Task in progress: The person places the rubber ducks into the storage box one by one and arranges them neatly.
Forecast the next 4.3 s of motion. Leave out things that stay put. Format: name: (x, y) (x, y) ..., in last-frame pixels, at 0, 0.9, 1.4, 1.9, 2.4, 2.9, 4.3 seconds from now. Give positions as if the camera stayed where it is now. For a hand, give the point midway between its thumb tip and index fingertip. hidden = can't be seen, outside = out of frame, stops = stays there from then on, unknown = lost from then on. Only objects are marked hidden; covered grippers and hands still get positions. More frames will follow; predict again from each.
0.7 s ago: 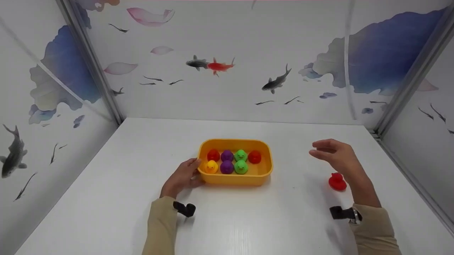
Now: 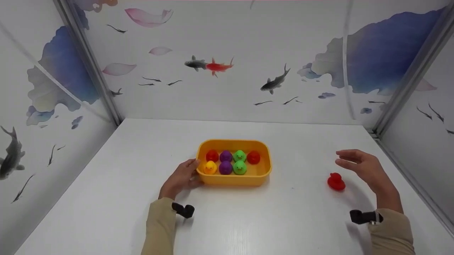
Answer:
red rubber duck: (336, 182) (336, 182) (336, 182) (336, 182) (331, 176) (323, 167) (264, 159)
right hand: (339, 157) (335, 173) (335, 177) (336, 177) (331, 172) (323, 164) (267, 157)

